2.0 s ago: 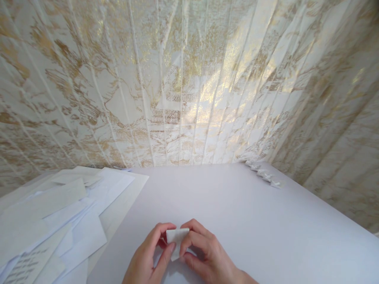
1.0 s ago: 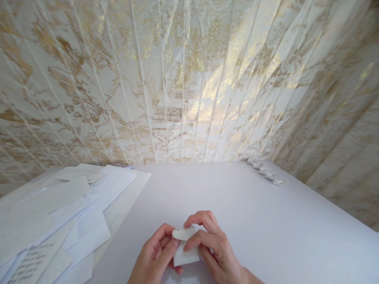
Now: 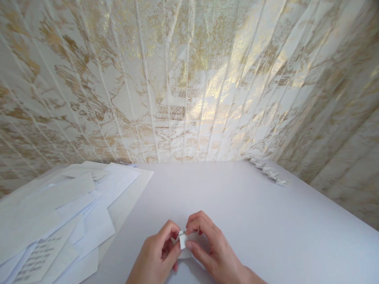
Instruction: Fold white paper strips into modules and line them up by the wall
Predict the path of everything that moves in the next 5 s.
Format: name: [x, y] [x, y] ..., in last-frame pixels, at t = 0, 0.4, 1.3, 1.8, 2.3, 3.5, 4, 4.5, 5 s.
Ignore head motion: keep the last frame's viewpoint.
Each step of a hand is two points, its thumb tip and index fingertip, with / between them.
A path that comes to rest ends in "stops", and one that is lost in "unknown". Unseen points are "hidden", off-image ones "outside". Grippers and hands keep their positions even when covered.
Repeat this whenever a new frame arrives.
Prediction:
small folded white paper with printed text: [184, 244] [189, 237] [189, 242] [187, 232] [186, 238] [186, 235] [186, 233] stops
left hand: [186, 240]/[179, 247] [184, 236]/[180, 240] [180, 231]/[174, 240] [174, 232]/[183, 224] [175, 242]/[185, 236] [177, 231]/[176, 237] [177, 231]/[180, 239] [176, 227]/[175, 237] [182, 224]/[178, 233]
right hand: [188, 241]/[187, 239] [190, 228]/[195, 236] [192, 226]/[195, 230] [197, 232]/[188, 225] [206, 238]/[188, 243] [198, 228]/[197, 236] [200, 234]/[194, 235] [198, 223]/[199, 230] [196, 222]/[199, 229]

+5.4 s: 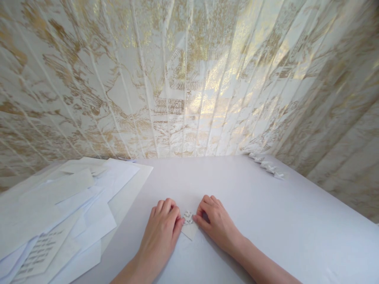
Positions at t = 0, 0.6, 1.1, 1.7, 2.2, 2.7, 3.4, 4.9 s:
small folded white paper with printed text: [189, 225] [187, 228] [187, 228] [190, 227] [187, 227] [188, 222] [186, 217] [185, 218]
left hand: [180, 218]/[180, 224] [176, 220]/[186, 217] [177, 222]/[187, 218] [176, 228]/[199, 212] [185, 225]/[187, 229] [180, 232]/[182, 234] [178, 217]/[179, 224] [182, 221]/[185, 220]
right hand: [196, 216]/[199, 220] [191, 226]/[183, 229] [194, 226]/[183, 230] [210, 215]/[198, 217] [201, 229]/[198, 231] [200, 222]/[195, 226] [193, 214]/[197, 219] [191, 219]/[187, 219]

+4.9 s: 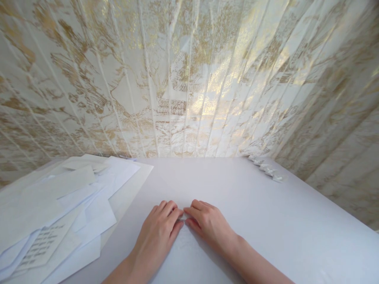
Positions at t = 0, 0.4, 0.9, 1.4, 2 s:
left hand: [180, 220]/[183, 220] [182, 215]/[183, 201] [183, 215]/[185, 205] [183, 221]/[183, 206] [183, 214]/[180, 216]
right hand: [189, 219]/[185, 218] [192, 216]/[184, 215] [193, 212]/[185, 215] [191, 213]/[186, 208] [187, 216]/[187, 213]

